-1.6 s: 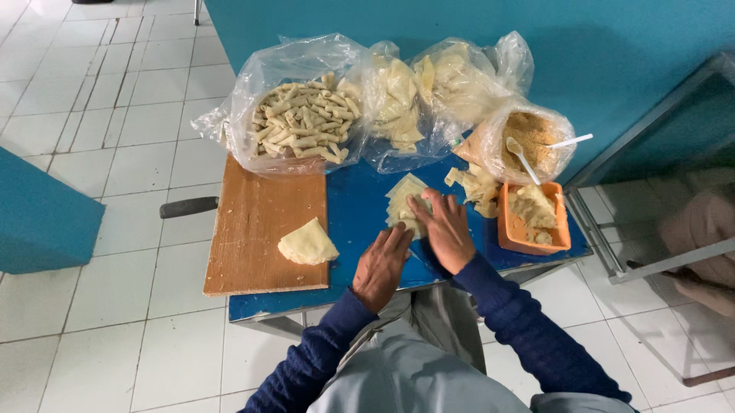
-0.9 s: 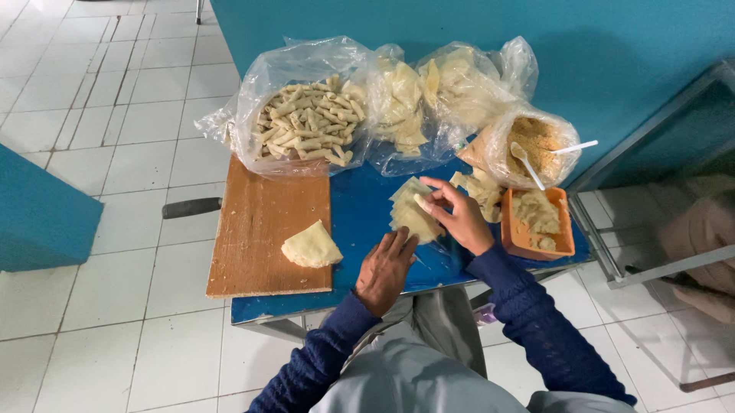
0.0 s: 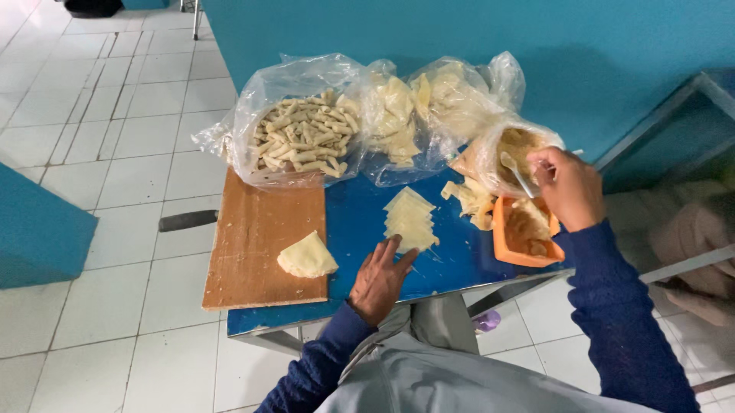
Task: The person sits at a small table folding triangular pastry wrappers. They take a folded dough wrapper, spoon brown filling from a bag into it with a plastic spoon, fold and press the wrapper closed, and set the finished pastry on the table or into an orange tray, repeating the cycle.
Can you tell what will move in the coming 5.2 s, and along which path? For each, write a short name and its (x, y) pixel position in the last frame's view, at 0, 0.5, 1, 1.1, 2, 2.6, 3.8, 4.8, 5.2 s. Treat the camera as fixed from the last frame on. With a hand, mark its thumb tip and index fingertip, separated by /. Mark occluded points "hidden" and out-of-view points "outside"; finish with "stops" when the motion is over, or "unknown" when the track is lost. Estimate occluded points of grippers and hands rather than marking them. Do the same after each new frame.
white plastic spoon: (516, 172) (518, 173) (514, 179) (517, 180) (435, 232) (421, 238) (517, 157) stops
left hand: (408, 271)/(417, 249) (400, 264)/(403, 243) (393, 249)/(383, 237) (391, 248)/(385, 239) (392, 247)/(389, 238) (392, 239)/(385, 221) (397, 244)/(401, 232) (397, 247)/(401, 238) (406, 257)/(404, 236)
right hand: (534, 164)/(533, 154) (532, 185)/(529, 178) (531, 193)/(527, 183) (533, 194)/(529, 184) (461, 242)/(453, 234) (455, 244)/(443, 233) (449, 246)/(438, 240) (419, 252)/(421, 233) (422, 245)/(419, 239)

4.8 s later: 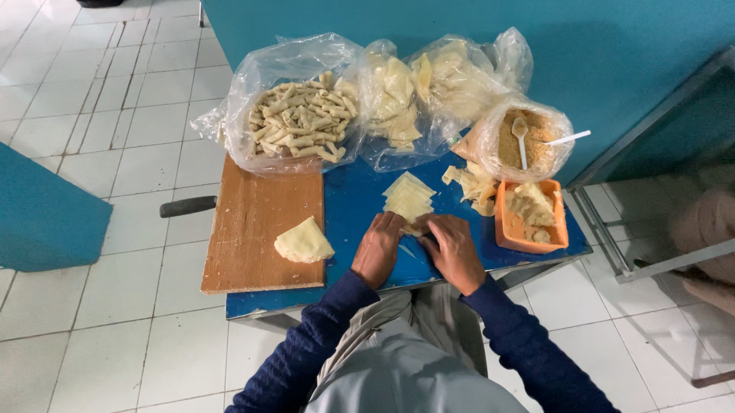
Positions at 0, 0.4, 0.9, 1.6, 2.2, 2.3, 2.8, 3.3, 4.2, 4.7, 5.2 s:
pale pastry wrapper: (411, 220) (411, 223) (409, 220) (407, 223) (407, 220) (407, 219) (413, 214) (411, 200) hidden hidden hidden
left hand: (399, 233)/(402, 224) (407, 243)/(405, 223) (401, 222)/(405, 221) (405, 222)/(403, 221) (401, 222)/(401, 218) (400, 220)/(400, 219) (391, 248)/(400, 228) (403, 247)/(404, 230) (409, 248)/(412, 229) (404, 244)/(409, 226) (404, 245)/(409, 228)
right hand: (420, 238)/(422, 220) (423, 232)/(421, 226) (416, 221)/(418, 218) (413, 228)/(415, 220) (413, 226)/(410, 217) (415, 226)/(410, 217) (419, 225)/(406, 204) (418, 209)/(398, 186) (396, 95)/(387, 66) (532, 155)/(538, 151) (527, 135)/(533, 133)

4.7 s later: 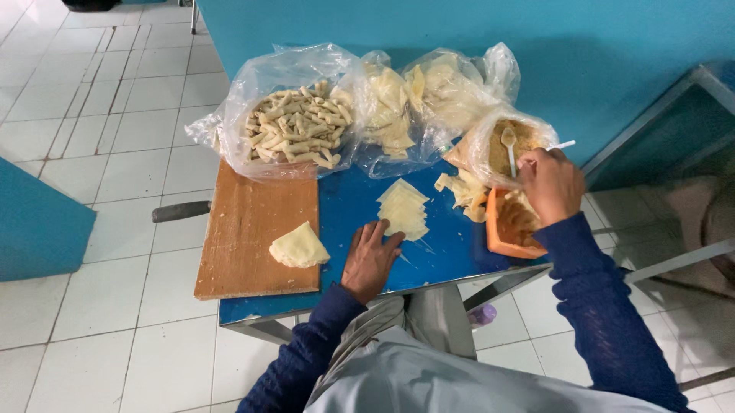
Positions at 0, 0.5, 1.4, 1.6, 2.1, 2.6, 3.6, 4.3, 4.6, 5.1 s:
white plastic spoon: (510, 149) (509, 143) (513, 154) (520, 159) (519, 167) (430, 200) (415, 222) (515, 175) stops
left hand: (397, 250)/(402, 232) (397, 251)/(402, 234) (396, 251)/(401, 233) (397, 249)/(400, 233) (394, 249)/(400, 233) (382, 231)/(374, 220) (379, 227)/(383, 219) (387, 222)/(388, 216) stops
right hand: (520, 164)/(526, 160) (515, 145)/(521, 142) (520, 158)/(524, 158) (529, 163)/(530, 161) (534, 167)/(531, 164) (451, 206)/(446, 201) (441, 228)/(434, 218) (430, 226)/(432, 219) (427, 227)/(432, 224) (421, 223)/(422, 220)

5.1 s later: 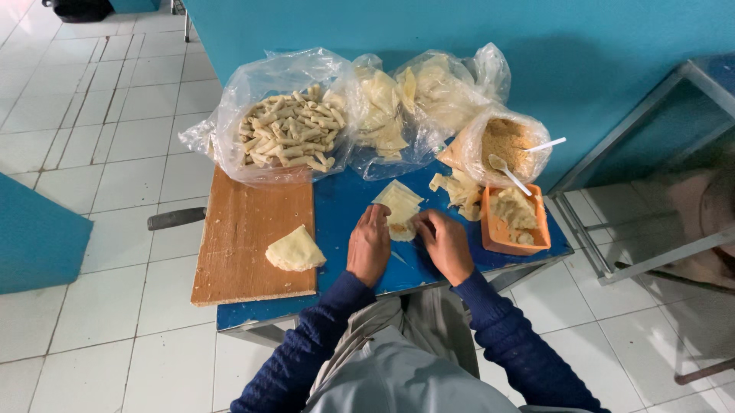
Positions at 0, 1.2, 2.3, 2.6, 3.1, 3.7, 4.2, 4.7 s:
pale pastry wrapper: (401, 223) (399, 222) (397, 222) (398, 220) (405, 216) (405, 205) hidden hidden
left hand: (385, 221)/(386, 213) (393, 222)/(397, 221) (395, 228)/(395, 215) (390, 220)/(392, 215) (386, 237)/(388, 222) (395, 246)/(401, 227) stops
right hand: (418, 224)/(419, 220) (408, 228)/(408, 222) (405, 223)/(405, 215) (406, 222)/(405, 214) (412, 228)/(399, 211) (403, 210)/(388, 183) (371, 123)/(368, 90) (521, 188)/(527, 177)

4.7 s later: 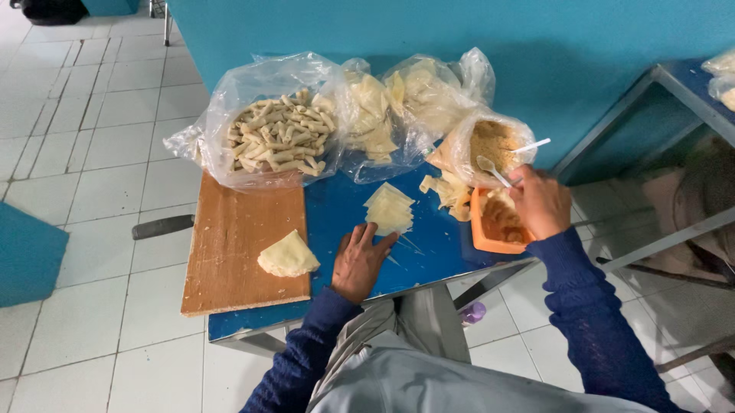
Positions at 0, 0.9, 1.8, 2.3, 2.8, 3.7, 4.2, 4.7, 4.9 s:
white plastic spoon: (495, 172) (500, 169) (407, 218) (404, 222) (403, 225) (492, 167) stops
left hand: (386, 250)/(397, 233) (384, 250)/(394, 231) (372, 228)/(363, 221) (372, 222)/(370, 219) (370, 224)/(370, 215) (369, 216)/(373, 206) (371, 225)/(370, 201) stops
right hand: (508, 188)/(513, 177) (523, 179)/(519, 173) (433, 221)/(427, 216) (434, 224)/(427, 221) (434, 228)/(427, 223) (436, 207)/(429, 204) (411, 221)/(414, 216) stops

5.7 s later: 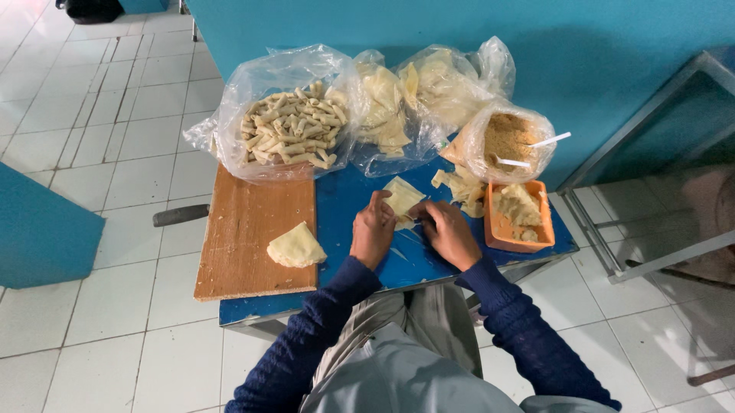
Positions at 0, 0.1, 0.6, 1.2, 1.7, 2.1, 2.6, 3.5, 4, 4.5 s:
pale pastry wrapper: (402, 210) (402, 211) (401, 206) (401, 212) (399, 210) (400, 207) (402, 204) (395, 158) hidden hidden
left hand: (393, 215)/(389, 192) (402, 225)/(394, 200) (394, 213)/(397, 209) (397, 214)/(398, 212) (400, 207)/(397, 205) (396, 209)/(396, 205) (389, 233)/(394, 212) (390, 237)/(400, 215) (389, 195)/(375, 184) (387, 193)/(388, 178)
right hand: (423, 222)/(415, 213) (423, 227)/(415, 215) (407, 205)/(412, 202) (408, 218)/(405, 211) (404, 210)/(403, 204) (402, 211)/(402, 205) (414, 216)/(402, 199) (386, 147)/(385, 141) (492, 134)/(485, 120) (514, 163)/(514, 157)

